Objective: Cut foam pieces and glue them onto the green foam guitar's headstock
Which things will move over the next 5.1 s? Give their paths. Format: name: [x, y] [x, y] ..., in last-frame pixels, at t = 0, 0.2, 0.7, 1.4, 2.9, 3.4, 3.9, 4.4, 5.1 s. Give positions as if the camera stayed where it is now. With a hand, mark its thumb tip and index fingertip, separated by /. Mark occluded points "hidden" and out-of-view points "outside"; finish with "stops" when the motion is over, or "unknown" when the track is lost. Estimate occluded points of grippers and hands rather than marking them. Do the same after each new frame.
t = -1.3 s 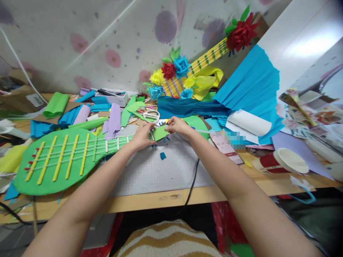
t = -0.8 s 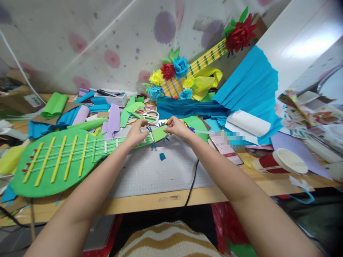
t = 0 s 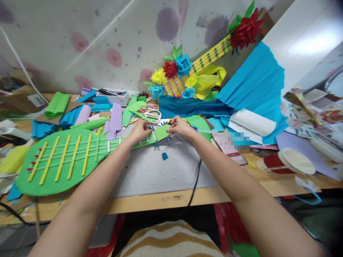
left hand: [152, 131]/[151, 126] [151, 131]/[151, 126] [151, 131]/[151, 126] [163, 135]/[165, 125] [164, 139]/[164, 122] [164, 139]/[163, 122] [163, 130]/[159, 115] [152, 124]/[153, 122] [164, 137]/[162, 118]
right hand: [167, 131]/[172, 123] [166, 131]/[172, 123] [165, 131]/[172, 123] [167, 132]/[170, 123] [197, 145]/[205, 149] [187, 138]/[191, 135] [188, 130]/[189, 130] [186, 129]/[186, 136] [188, 125]/[189, 132]

